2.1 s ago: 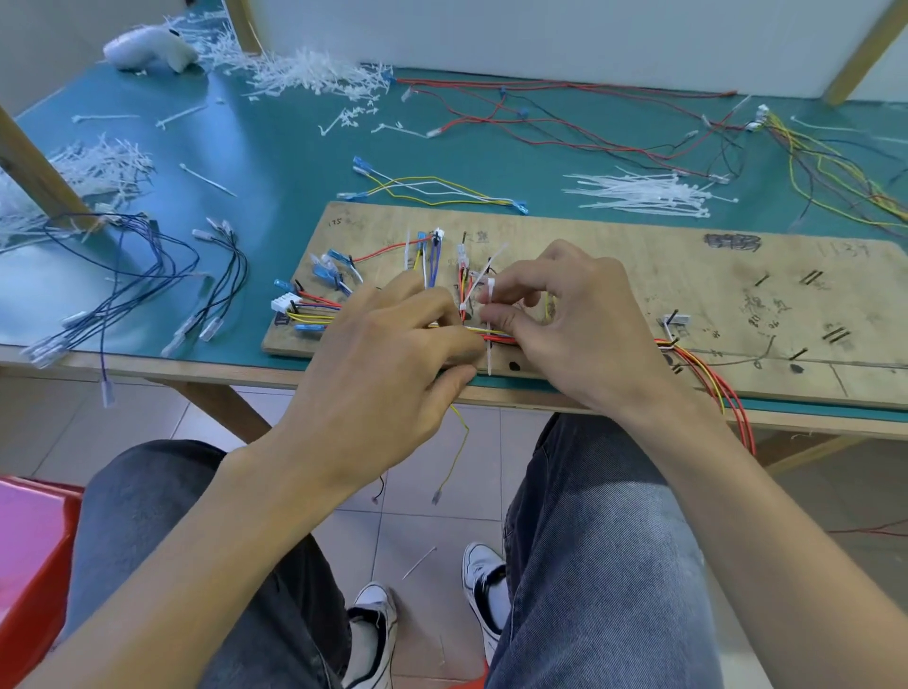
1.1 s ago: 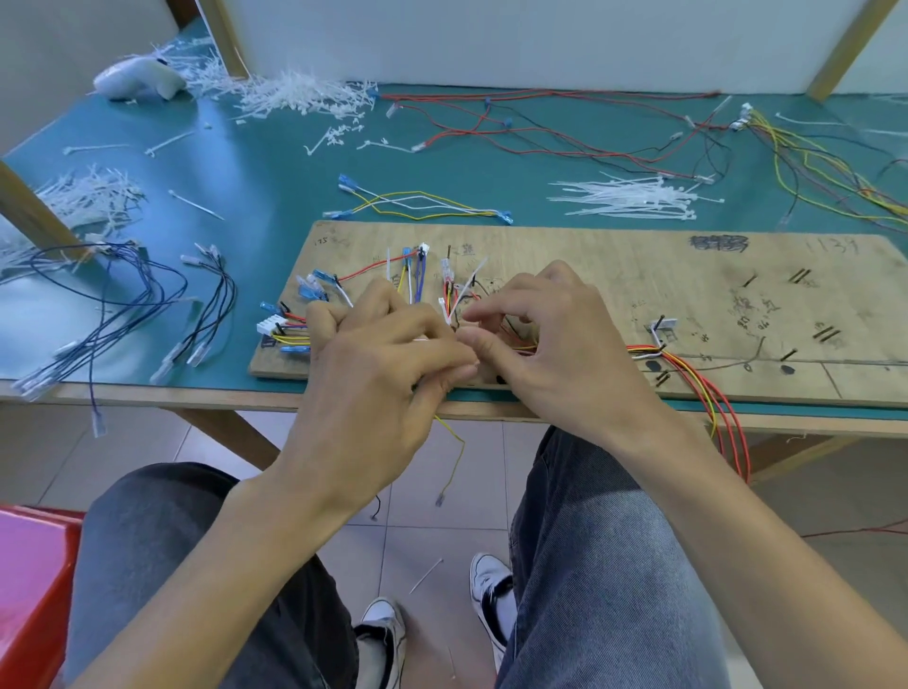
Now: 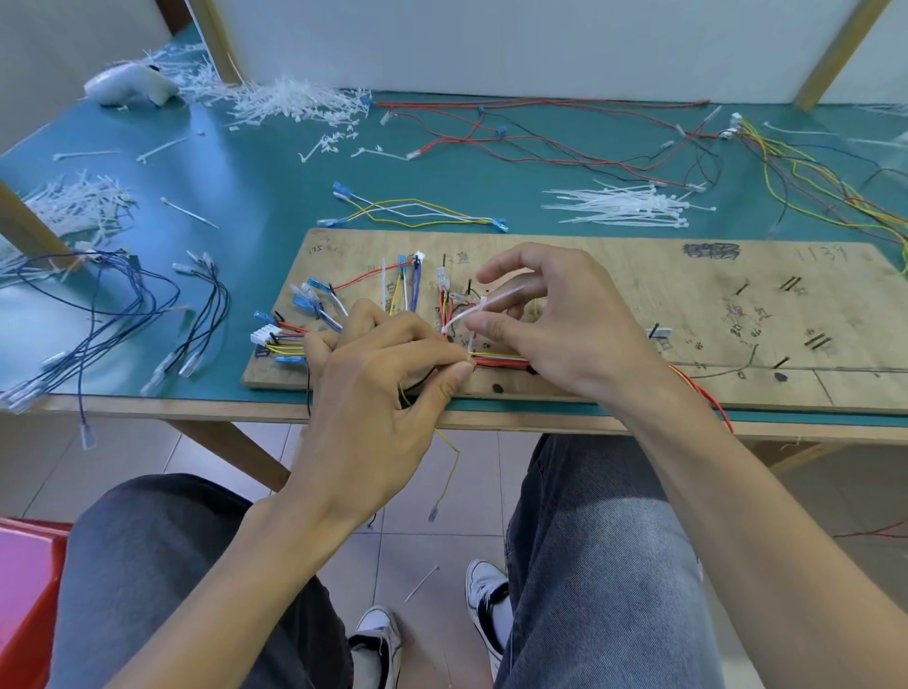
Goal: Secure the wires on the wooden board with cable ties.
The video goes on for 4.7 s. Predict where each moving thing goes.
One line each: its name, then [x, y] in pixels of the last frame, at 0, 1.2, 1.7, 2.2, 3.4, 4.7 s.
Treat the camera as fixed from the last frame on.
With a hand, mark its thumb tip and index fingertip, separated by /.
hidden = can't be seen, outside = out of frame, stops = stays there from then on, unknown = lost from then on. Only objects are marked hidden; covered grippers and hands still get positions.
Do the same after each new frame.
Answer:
white cable tie: [480, 305] [470, 338] [472, 334] [472, 332] [469, 341] [465, 344]
left hand: [466, 359]/[473, 365] [471, 343]/[466, 355] [476, 336]/[473, 354] [476, 334]/[473, 352] [470, 327]/[465, 357] [468, 306]/[472, 320]
right hand: [468, 320]/[481, 289] [470, 344]/[469, 326] [471, 343]/[470, 327] [472, 342]/[472, 327] [470, 364]/[469, 340] [464, 340]/[460, 343]

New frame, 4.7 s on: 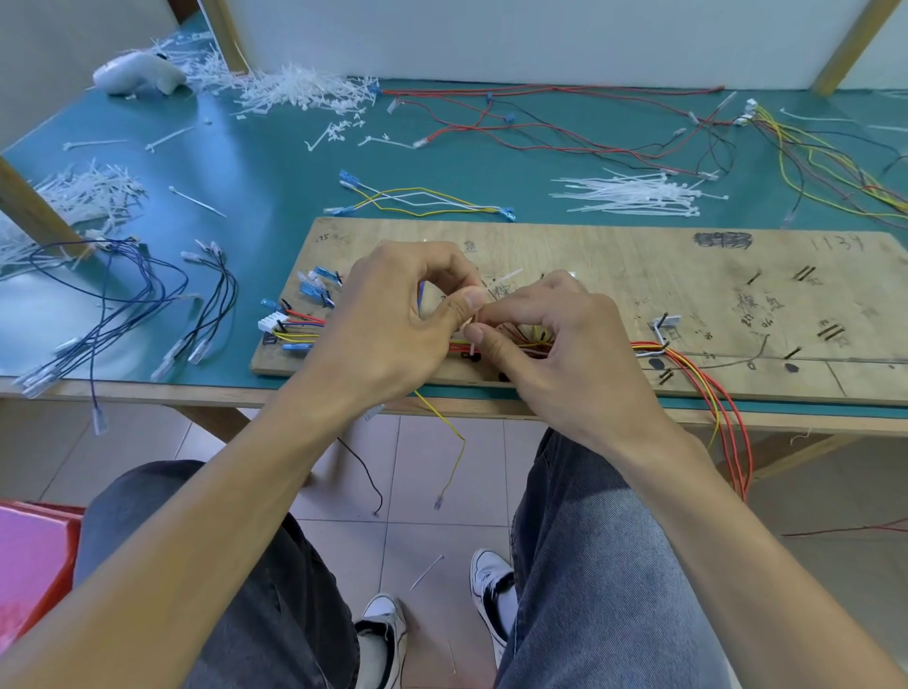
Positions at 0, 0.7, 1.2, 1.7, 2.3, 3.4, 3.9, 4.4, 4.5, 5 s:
white cable tie: [471, 332] [478, 309] [480, 310] hidden hidden hidden [478, 278] stops
white cable tie: hidden hidden hidden hidden [656, 210] [559, 259] [593, 258] [584, 261] [574, 265] [539, 324]
left hand: [475, 294]/[479, 308] [478, 255]/[475, 274] [479, 257]/[488, 261] [532, 320]/[519, 320] [513, 319]/[508, 322] [547, 276]/[558, 290] [530, 393]/[526, 394] [515, 395]/[528, 396] [511, 392]/[530, 395] [497, 394]/[523, 384]
right hand: [470, 329]/[466, 331] [470, 340]/[477, 343] [468, 348]/[474, 340] [685, 216]/[693, 214] [684, 213]/[691, 210] [556, 263]/[551, 254] [598, 242]/[593, 258] [594, 244]/[588, 253] [582, 250]/[578, 259] [539, 297]/[539, 298]

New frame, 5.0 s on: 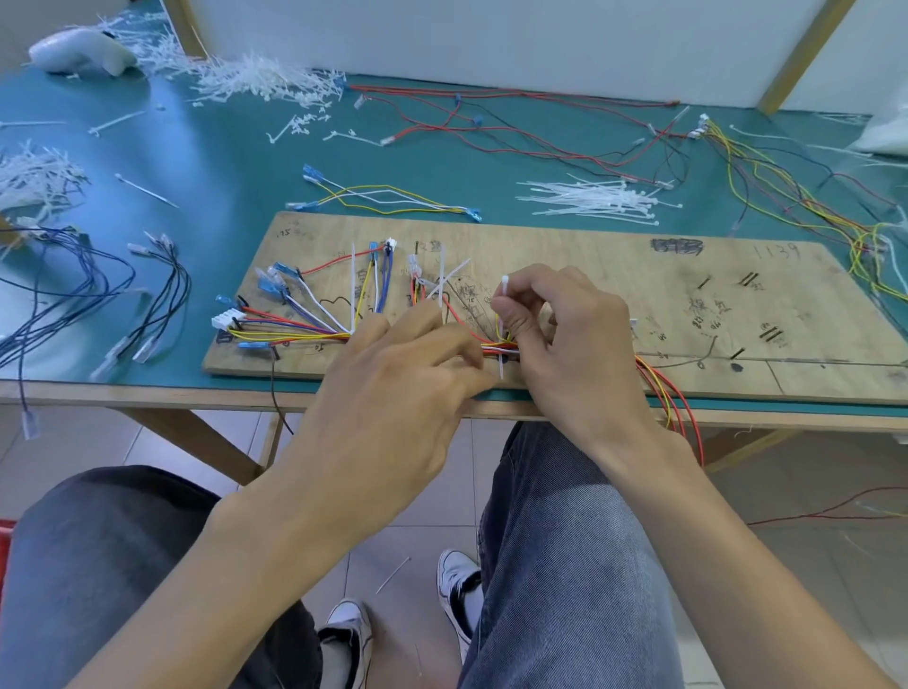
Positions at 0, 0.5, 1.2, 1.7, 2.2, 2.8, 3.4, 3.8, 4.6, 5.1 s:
white cable tie: [502, 324] [509, 312] [517, 290] [500, 331] [500, 346] [502, 314] [502, 316] [500, 317] stops
left hand: [460, 393]/[486, 384] [498, 387]/[493, 373] [490, 393]/[492, 387] [481, 391]/[479, 375] [480, 400]/[496, 371] [502, 319]/[494, 325] [510, 310]/[506, 320] [505, 306]/[500, 324] [508, 293]/[503, 310] [500, 295]/[503, 304]
right hand: [503, 297]/[502, 299] [513, 298]/[510, 300] [530, 270]/[525, 276] [508, 313]/[508, 307] [504, 315]/[496, 307] [505, 323]/[497, 316] [509, 324]/[497, 315] [517, 328]/[495, 326] [495, 332]/[491, 329] [500, 316]/[485, 327]

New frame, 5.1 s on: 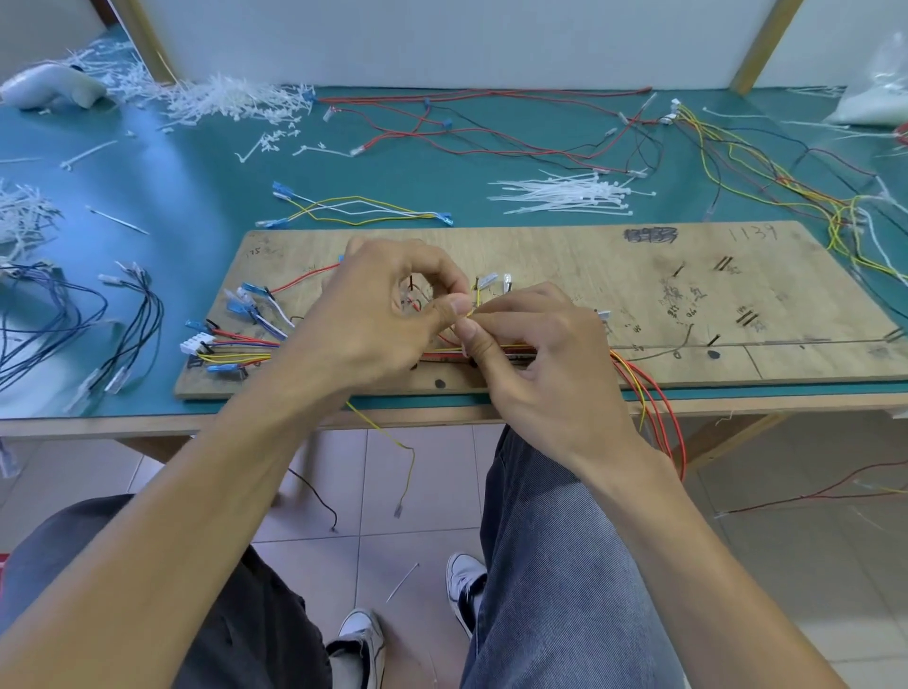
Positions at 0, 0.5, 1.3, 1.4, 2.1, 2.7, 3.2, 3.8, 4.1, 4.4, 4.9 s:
white cable tie: [464, 327] [462, 330] [462, 326] [464, 326] [478, 307] hidden hidden hidden hidden hidden hidden
white cable tie: hidden hidden hidden hidden hidden hidden [603, 211] [615, 188] [599, 221] [602, 230] [622, 260]
left hand: [467, 300]/[469, 308] [468, 293]/[470, 303] [469, 300]/[458, 300] [469, 301]/[461, 307] [504, 316]/[508, 280] [555, 331]/[561, 342] [568, 340]/[558, 337] [609, 308]/[578, 309] [591, 240]/[566, 255] [599, 251]/[595, 298] [630, 307]/[608, 306]
right hand: [468, 320]/[455, 332] [467, 321]/[465, 323] [461, 335]/[466, 340] [462, 333]/[466, 339] [585, 338]/[583, 307] [628, 357]/[604, 364] [630, 212]/[634, 208] [679, 170]/[659, 176] [661, 191]/[637, 195] [638, 192]/[627, 189] [634, 232]/[628, 251]

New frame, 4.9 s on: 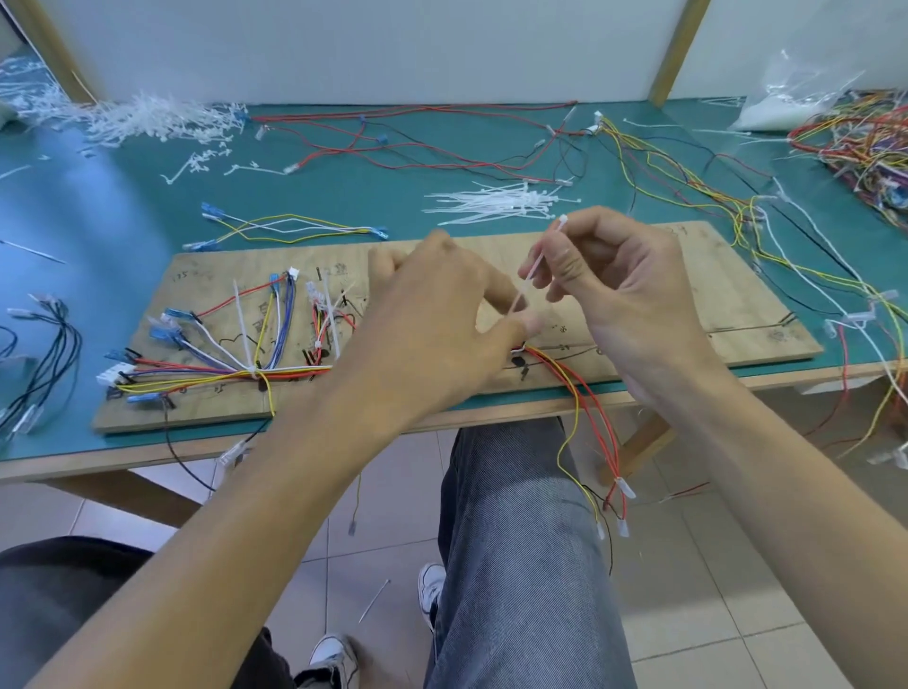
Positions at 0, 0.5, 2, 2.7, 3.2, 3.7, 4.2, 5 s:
white cable tie: [535, 266] [541, 267] [519, 326] [511, 321] [510, 320] [505, 324] [503, 320] [515, 320]
left hand: [544, 310]/[527, 310] [488, 343]/[472, 340] [521, 334]/[513, 342] [521, 316]/[511, 339] [520, 312]/[511, 335] [511, 296]/[503, 310] [507, 292]/[500, 314] [514, 291]/[512, 306]
right hand: [542, 240]/[539, 257] [547, 248]/[546, 261] [512, 323]/[512, 322] [509, 325]/[506, 321] [510, 326]/[503, 325] [500, 337]/[498, 331] [504, 325]/[501, 344] [515, 331]/[516, 326]

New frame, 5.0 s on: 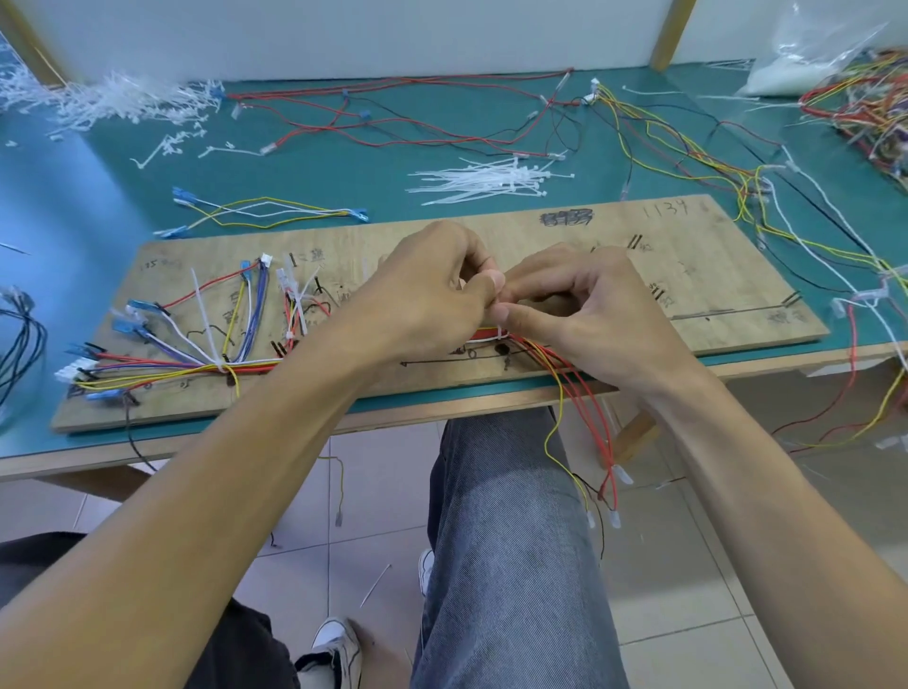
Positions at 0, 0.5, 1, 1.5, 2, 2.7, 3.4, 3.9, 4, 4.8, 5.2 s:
white cable tie: [498, 305] [494, 293] [487, 278] [496, 285] [499, 275] [501, 284] [499, 289] stops
yellow wire: [339, 460] [339, 460] [339, 460] [339, 460] [339, 460] [339, 460] [339, 460] [339, 460] [339, 460] [339, 460] [275, 455]
left hand: [497, 275]/[495, 291] [535, 84]/[514, 110] [503, 301]/[482, 305] [498, 285]/[496, 286] [493, 283]/[502, 282] [499, 325]/[486, 324] [473, 350]/[465, 321] [385, 326]/[401, 297] [329, 386]/[345, 363] [110, 507]/[191, 463] [93, 495]/[137, 469]
right hand: [498, 318]/[499, 312] [497, 331]/[493, 332] [499, 327]/[494, 324] [499, 323]/[504, 326] [501, 326]/[499, 328] [513, 330]/[510, 334] [492, 339]/[506, 337] [494, 337]/[503, 344] [492, 332]/[497, 329] [316, 488]/[347, 482] [277, 484]/[269, 515]

